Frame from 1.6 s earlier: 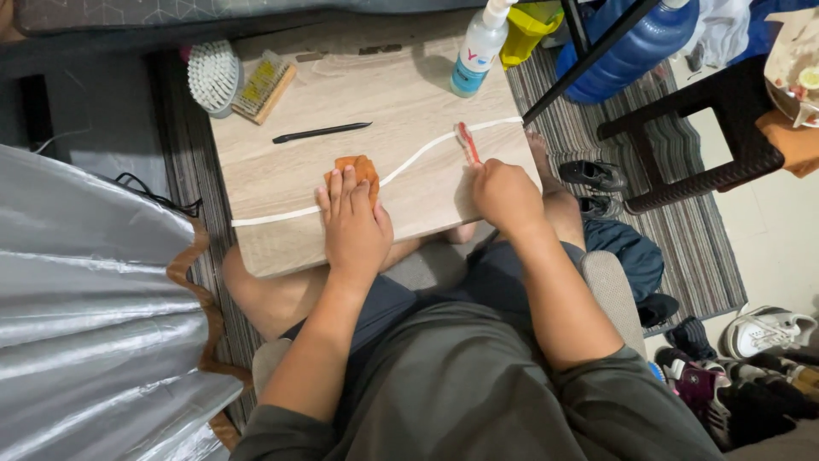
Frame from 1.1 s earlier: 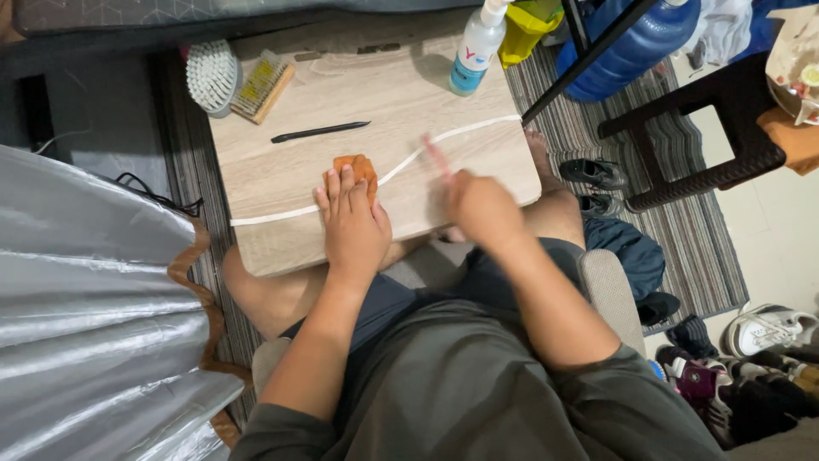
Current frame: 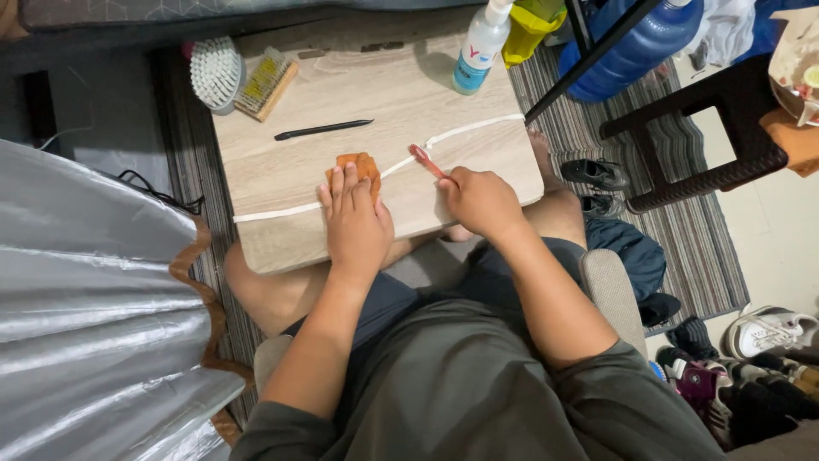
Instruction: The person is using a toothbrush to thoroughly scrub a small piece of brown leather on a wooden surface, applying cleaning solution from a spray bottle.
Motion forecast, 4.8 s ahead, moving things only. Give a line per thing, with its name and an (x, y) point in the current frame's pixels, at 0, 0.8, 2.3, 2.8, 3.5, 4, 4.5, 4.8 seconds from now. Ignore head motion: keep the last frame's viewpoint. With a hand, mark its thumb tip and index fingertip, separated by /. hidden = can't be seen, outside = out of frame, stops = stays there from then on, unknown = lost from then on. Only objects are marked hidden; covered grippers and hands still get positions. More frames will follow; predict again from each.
orange-brown folded cloth: (357, 172) (339, 167) (348, 185) (337, 158) (385, 167) (374, 164) (364, 141) (373, 158)
red toothbrush: (431, 166) (389, 194) (401, 184) (464, 123) (447, 139) stops
white shoelace: (389, 172) (385, 178) (385, 173) (387, 173) (421, 152) (416, 155) (394, 170) (416, 156)
left hand: (378, 201)/(366, 179) (344, 199)/(336, 174) (343, 204)/(338, 187) (340, 187)/(337, 162) (396, 186)/(394, 162) (393, 197)/(397, 162) (373, 175)/(366, 135) (401, 194)/(400, 156)
right hand: (444, 180)/(456, 189) (406, 207)/(416, 214) (409, 196)/(425, 207) (456, 145)/(471, 149) (451, 159)/(457, 146) stops

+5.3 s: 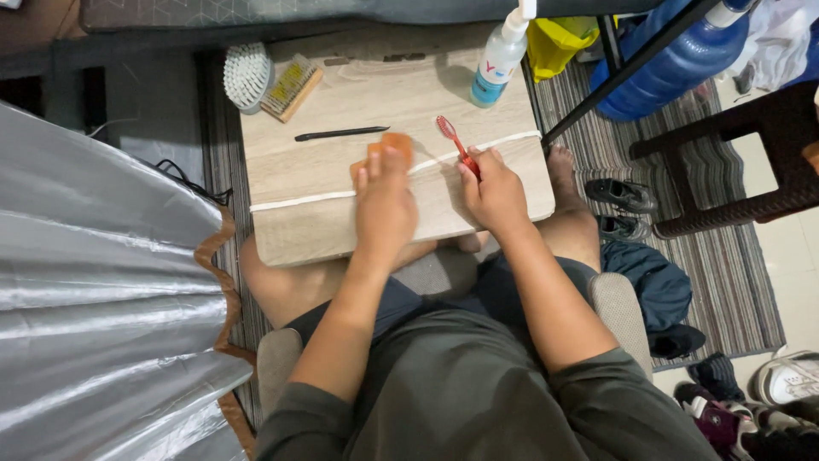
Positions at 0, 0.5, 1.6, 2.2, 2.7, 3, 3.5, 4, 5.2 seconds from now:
orange-brown folded cloth: (386, 154) (382, 154) (387, 170) (367, 180) (367, 177) (363, 176) (321, 170) (406, 174) (324, 186)
white shoelace: (417, 168) (406, 174) (426, 167) (408, 174) (406, 172) (404, 172) (405, 172) (439, 163) (406, 170)
left hand: (401, 191)/(398, 152) (390, 181)/(379, 151) (428, 219)/(406, 177) (387, 220)/(391, 188) (390, 212)/(386, 179) (382, 211)/(378, 179) (322, 202)/(313, 173) (419, 212)/(425, 181) (319, 231)/(318, 190)

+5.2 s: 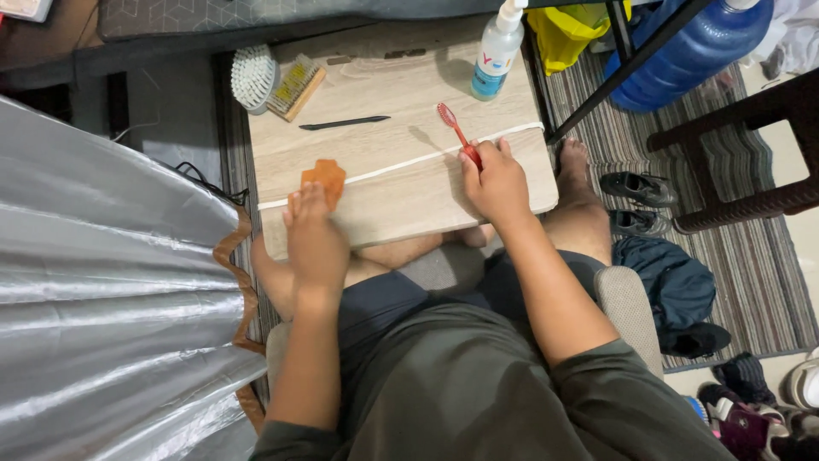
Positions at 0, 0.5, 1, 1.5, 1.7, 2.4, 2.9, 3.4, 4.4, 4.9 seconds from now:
orange-brown folded cloth: (324, 181) (355, 168) (334, 173) (329, 173) (324, 171) (308, 174) (306, 175) (334, 181) (345, 194) (337, 189)
red toothbrush: (461, 136) (461, 136) (460, 136) (441, 187) (416, 207) (426, 197) (435, 144) (475, 132) (411, 164) (462, 164)
white shoelace: (402, 164) (403, 164) (402, 166) (403, 166) (404, 164) (407, 161) (397, 162) (394, 171) (382, 173) (382, 173)
left hand: (320, 225)/(318, 185) (376, 203)/(381, 172) (348, 219)/(348, 182) (337, 217)/(342, 179) (332, 215)/(335, 176) (313, 213)/(317, 177) (317, 215)/(320, 179) (353, 223)/(353, 188) (316, 197)/(318, 173) (323, 189)/(320, 176)
right hand: (461, 157)/(473, 156) (461, 156)/(474, 157) (461, 157)/(472, 154) (441, 199)/(443, 193) (418, 223)/(426, 218) (426, 216)/(431, 208) (440, 170)/(445, 156) (479, 158)/(486, 146) (437, 190)/(429, 182) (481, 187)/(483, 181)

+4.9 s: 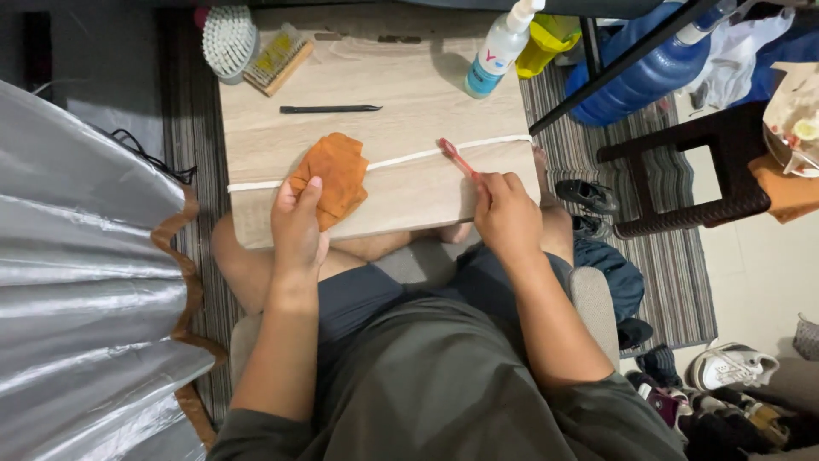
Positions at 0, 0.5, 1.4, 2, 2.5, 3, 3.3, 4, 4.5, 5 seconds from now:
orange-brown folded cloth: (331, 178) (296, 174) (299, 165) (300, 165) (323, 185) (295, 155) (333, 171) (256, 157) (352, 170) (349, 171)
red toothbrush: (462, 163) (464, 148) (362, 188) (370, 170) (408, 167) (418, 170) (432, 154) (390, 156) (393, 138) (395, 136)
white shoelace: (381, 164) (381, 164) (378, 161) (377, 153) (378, 168) (378, 168) (379, 169) (366, 171) (385, 163) (382, 166)
left hand: (317, 177)/(312, 162) (270, 183)/(262, 164) (342, 201)/(333, 167) (338, 200)/(333, 169) (365, 214)/(361, 186) (321, 190)/(310, 157) (357, 201)/(350, 174) (263, 193)/(248, 161) (380, 201)/(378, 171) (371, 202)/(370, 172)
right hand: (479, 187)/(482, 181) (479, 174)/(478, 157) (385, 223)/(369, 197) (394, 226)/(383, 179) (433, 205)/(425, 179) (440, 204)/(431, 183) (441, 188)/(446, 165) (413, 176)/(402, 169) (407, 162)/(404, 158) (411, 163)/(402, 158)

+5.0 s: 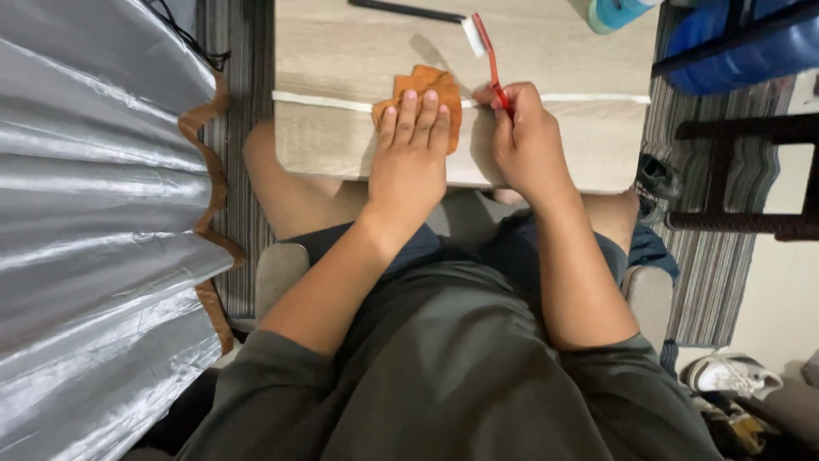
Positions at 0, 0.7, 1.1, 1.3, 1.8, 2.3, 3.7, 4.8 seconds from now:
orange-brown folded cloth: (420, 100) (325, 91) (255, 89) (277, 68) (264, 73) (254, 77) (333, 84) (390, 100)
red toothbrush: (494, 67) (487, 71) (486, 69) (487, 69) (485, 69) (484, 71) (494, 69) (567, 80)
left hand: (437, 144)/(444, 107) (337, 149)/(335, 100) (243, 135)/(237, 82) (268, 121)/(274, 75) (264, 125)/(263, 80) (257, 138)/(256, 81) (316, 132)/(311, 82) (395, 146)/(407, 107)
right hand: (504, 109)/(494, 99) (504, 114)/(496, 102) (504, 113)/(495, 101) (502, 111)/(496, 101) (504, 114)/(496, 102) (503, 115)/(494, 102) (506, 109)/(501, 103) (573, 118)/(570, 111)

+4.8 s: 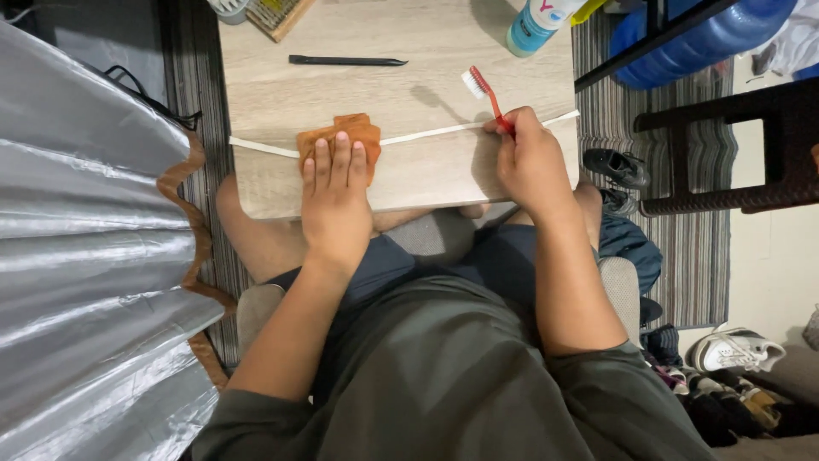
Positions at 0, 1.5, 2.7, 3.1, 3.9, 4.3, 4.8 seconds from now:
orange-brown folded cloth: (340, 141) (388, 137) (360, 120) (373, 125) (367, 148) (374, 145) (374, 147)
red toothbrush: (494, 102) (429, 124) (474, 126) (508, 124) (508, 95) (527, 87) (487, 111)
white shoelace: (407, 138) (430, 140) (407, 139) (417, 135) (412, 147) (421, 145) (419, 146)
left hand: (352, 182)/(357, 145) (410, 165)/(417, 139) (360, 153)/(366, 120) (391, 170)/(395, 129) (414, 215)/(392, 151) (403, 177)/(396, 134) (394, 188)/(400, 144)
right hand: (506, 135)/(502, 129) (453, 152)/(447, 140) (482, 148)/(479, 142) (500, 136)/(497, 130) (510, 127)/(511, 118) (517, 122)/(537, 88) (484, 143)/(501, 121)

